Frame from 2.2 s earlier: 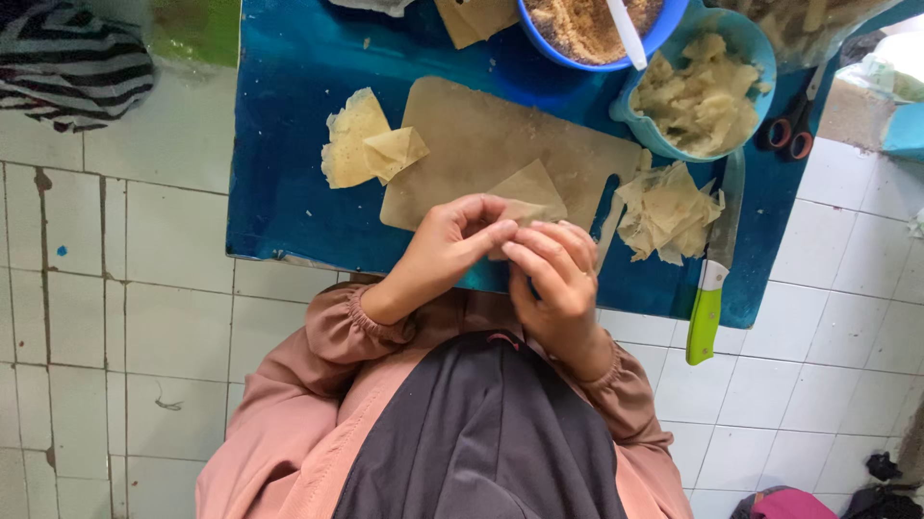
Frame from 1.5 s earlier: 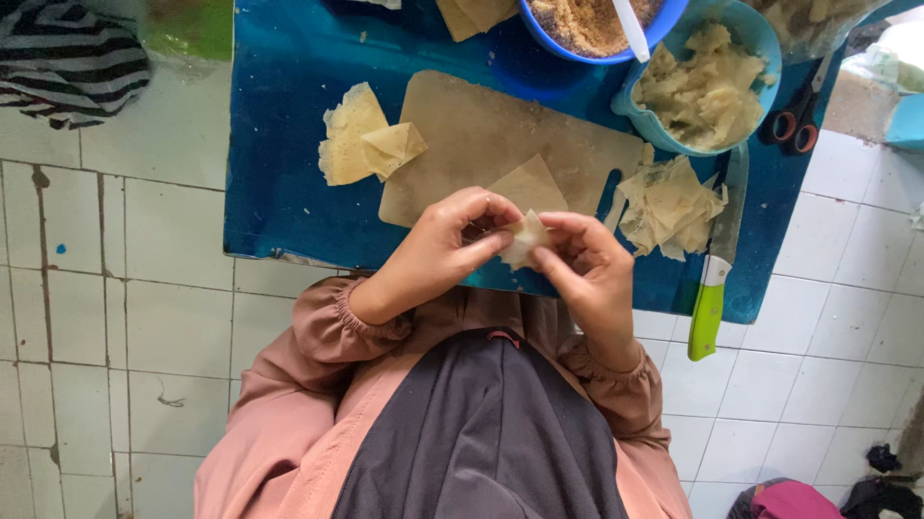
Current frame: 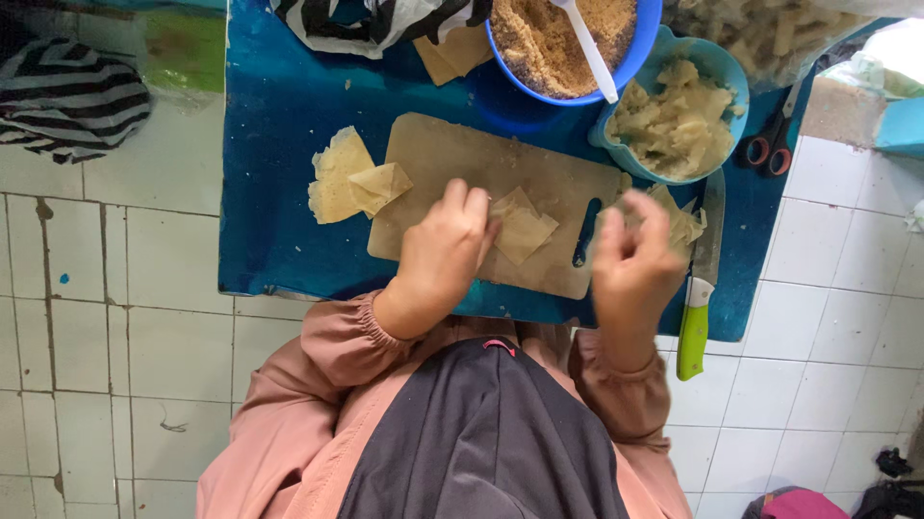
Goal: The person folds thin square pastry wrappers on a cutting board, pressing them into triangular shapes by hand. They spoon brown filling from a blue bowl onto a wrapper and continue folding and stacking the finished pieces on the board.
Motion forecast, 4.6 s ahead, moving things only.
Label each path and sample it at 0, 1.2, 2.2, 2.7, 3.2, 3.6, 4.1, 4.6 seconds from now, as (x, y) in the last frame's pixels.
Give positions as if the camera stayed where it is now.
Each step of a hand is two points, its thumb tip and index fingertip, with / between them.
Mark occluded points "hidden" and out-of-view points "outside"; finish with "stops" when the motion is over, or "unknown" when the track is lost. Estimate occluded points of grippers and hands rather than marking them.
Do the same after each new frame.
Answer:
white plastic spoon: (585, 43) (585, 43) (585, 43) (585, 43) (613, 61) (620, 41) (637, 153) (518, 262)
left hand: (493, 223)/(477, 213) (483, 219)/(473, 214) (484, 226)/(467, 218) (481, 225)/(469, 221) (482, 232)/(470, 227) (481, 234)/(473, 224) (475, 228)/(463, 227) (474, 235)/(464, 230)
right hand: (604, 213)/(622, 201) (543, 237)/(518, 200) (572, 226)/(548, 180) (622, 138)/(637, 127) (672, 68)/(666, 75) (674, 14)/(652, 20) (729, 158)/(707, 149) (539, 307)/(533, 302)

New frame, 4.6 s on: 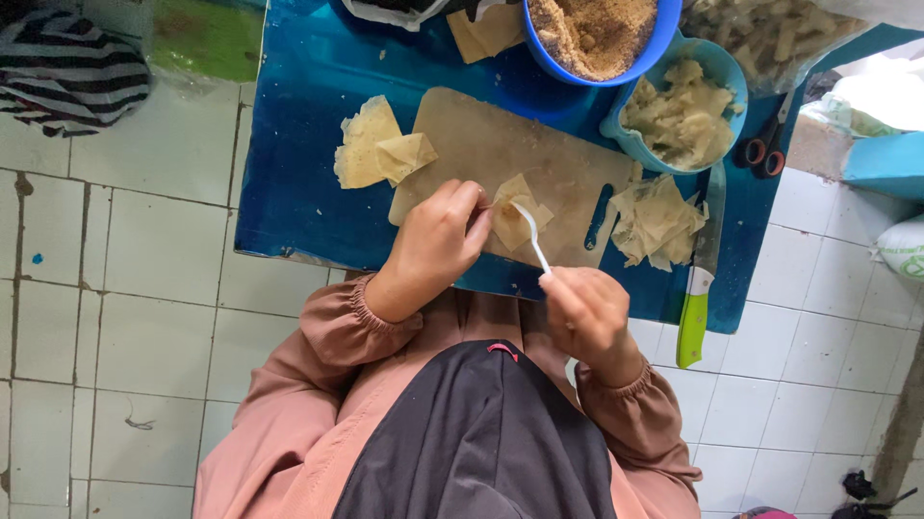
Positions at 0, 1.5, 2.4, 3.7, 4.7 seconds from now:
white plastic spoon: (534, 238) (609, 26) stops
left hand: (491, 212)/(481, 206) (505, 234)/(523, 225) (490, 253)/(493, 223) (483, 224)/(497, 209) (494, 209)/(504, 197)
right hand: (551, 283)/(548, 276) (547, 224)/(555, 220) (527, 242)/(523, 223) (526, 225)/(529, 214) (521, 218)/(527, 203)

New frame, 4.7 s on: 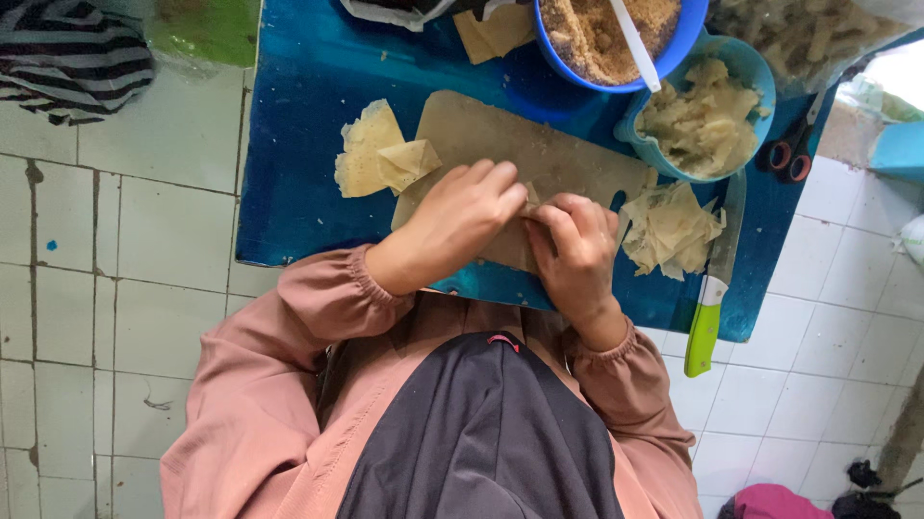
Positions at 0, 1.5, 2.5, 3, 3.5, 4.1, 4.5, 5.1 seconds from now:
square pastry wrapper: (409, 163) (409, 163) (420, 147) (543, 189) (571, 212) (612, 219) (576, 180) (523, 205)
torn yellowish wrapper piece: (368, 150) (375, 145) (409, 150) (519, 153) (542, 184) (520, 164) (439, 106) (420, 131)
left hand: (501, 216)/(512, 203) (355, 155)/(351, 121) (445, 198)/(428, 185) (495, 201)/(493, 169) (524, 190)/(523, 180) (491, 174)/(509, 125) (438, 151)/(450, 119) (512, 200)/(505, 184)
right hand: (529, 224)/(536, 210) outside (449, 154)/(442, 150) (567, 184)/(563, 173) (601, 195)/(588, 192) (633, 209)/(613, 191) (569, 206)/(581, 191) (537, 200)/(547, 192)

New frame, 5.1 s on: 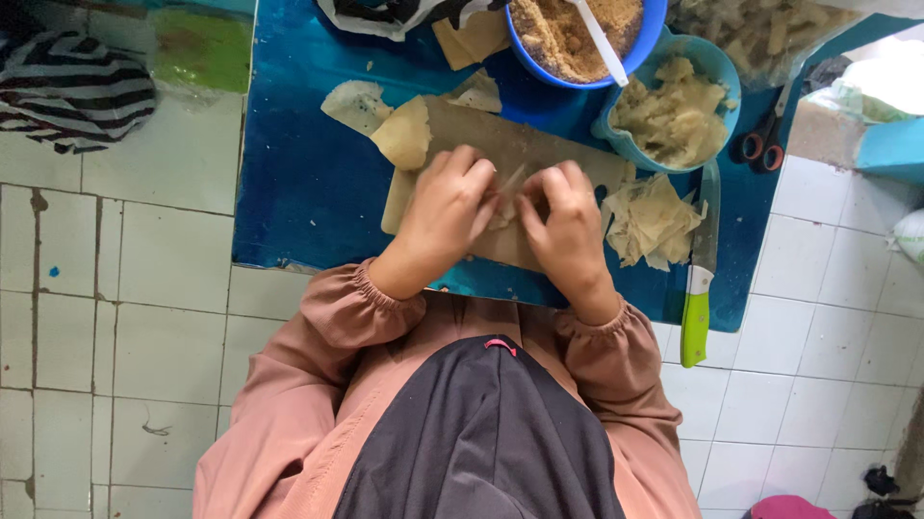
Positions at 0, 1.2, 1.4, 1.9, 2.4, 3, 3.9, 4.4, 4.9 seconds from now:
ragged pale wrapper piece: (475, 92) (476, 83) (476, 128) (512, 215) (519, 228) (515, 213) (530, 251) (504, 212) (517, 208)
left hand: (498, 198)/(490, 183) (457, 176)/(445, 170) (449, 174)/(447, 156) (502, 205)/(501, 194) (493, 214)/(493, 208) (516, 237)/(514, 226) (518, 267)/(523, 253) (489, 208)/(477, 199) (490, 199)/(481, 188)
right hand: (523, 199)/(531, 190) (482, 104)/(462, 80) (506, 126)/(494, 112) (536, 205)/(533, 187) (547, 216)/(542, 206) (545, 234)/(540, 219) (560, 245)/(553, 222) (527, 207)/(533, 202) (609, 145)/(629, 132)

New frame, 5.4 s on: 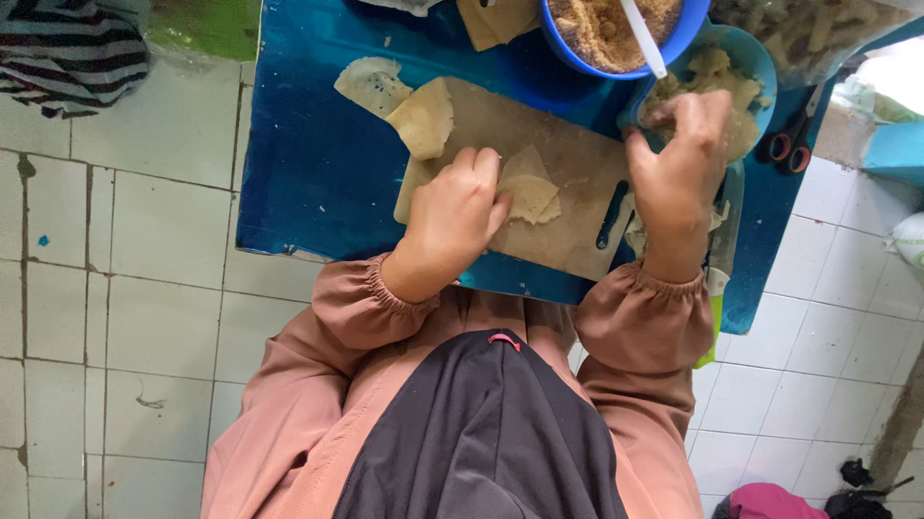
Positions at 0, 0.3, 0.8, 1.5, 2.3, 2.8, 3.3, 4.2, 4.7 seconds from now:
white plastic spoon: (644, 36) (644, 36) (644, 36) (644, 36) (644, 36) outside outside (546, 217) (643, 4)
left hand: (508, 194)/(487, 176) (507, 197)/(482, 182) (510, 198)/(486, 181) (509, 197)/(486, 181) (507, 196)/(486, 187) (504, 196)/(489, 192) (499, 197)/(487, 191) (502, 194)/(496, 189) (507, 200)/(500, 196)
right hand: (633, 131)/(660, 123) (635, 138)/(657, 129) (576, 192)/(543, 149) (568, 191)/(547, 145) (654, 117)/(663, 102) outside outside (576, 270)/(570, 255) (677, 41)/(708, 1)

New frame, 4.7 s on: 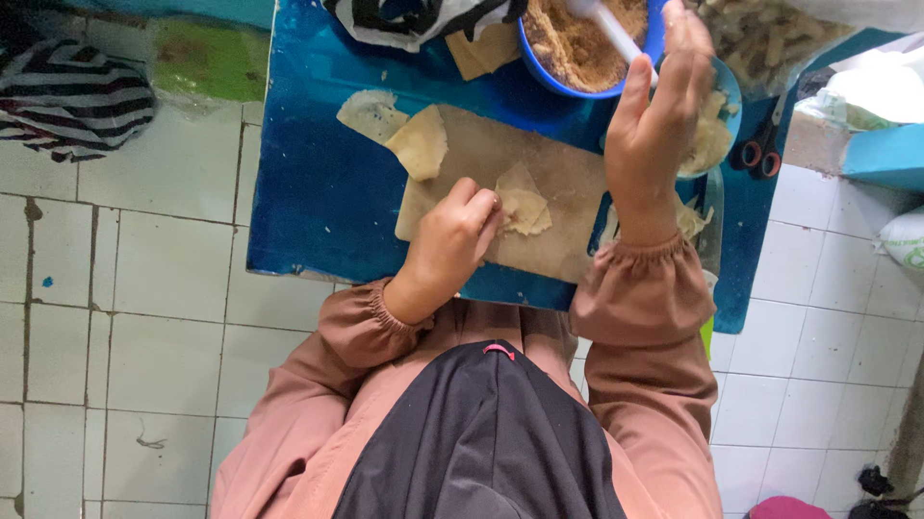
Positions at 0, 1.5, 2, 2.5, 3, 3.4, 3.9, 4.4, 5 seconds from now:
square pastry wrapper: (521, 199) (518, 199) (517, 197) (517, 193) (517, 191) (518, 191) (515, 192) (517, 193) (522, 177)
left hand: (501, 214)/(495, 210) (496, 220)/(502, 211) (482, 235)/(494, 219) (484, 223)/(492, 213) (499, 200)/(492, 190) (481, 218)/(494, 190) (497, 206)/(494, 201) (499, 202)/(493, 195) (493, 209)/(508, 158)
right hand: (645, 62)/(669, 26) (531, 221)/(531, 211) (525, 217)/(532, 214) (521, 221)/(523, 208) (528, 203)/(536, 198) (523, 213)/(530, 206) (529, 205)/(533, 199) (529, 208)/(534, 197) (542, 206)/(535, 172)

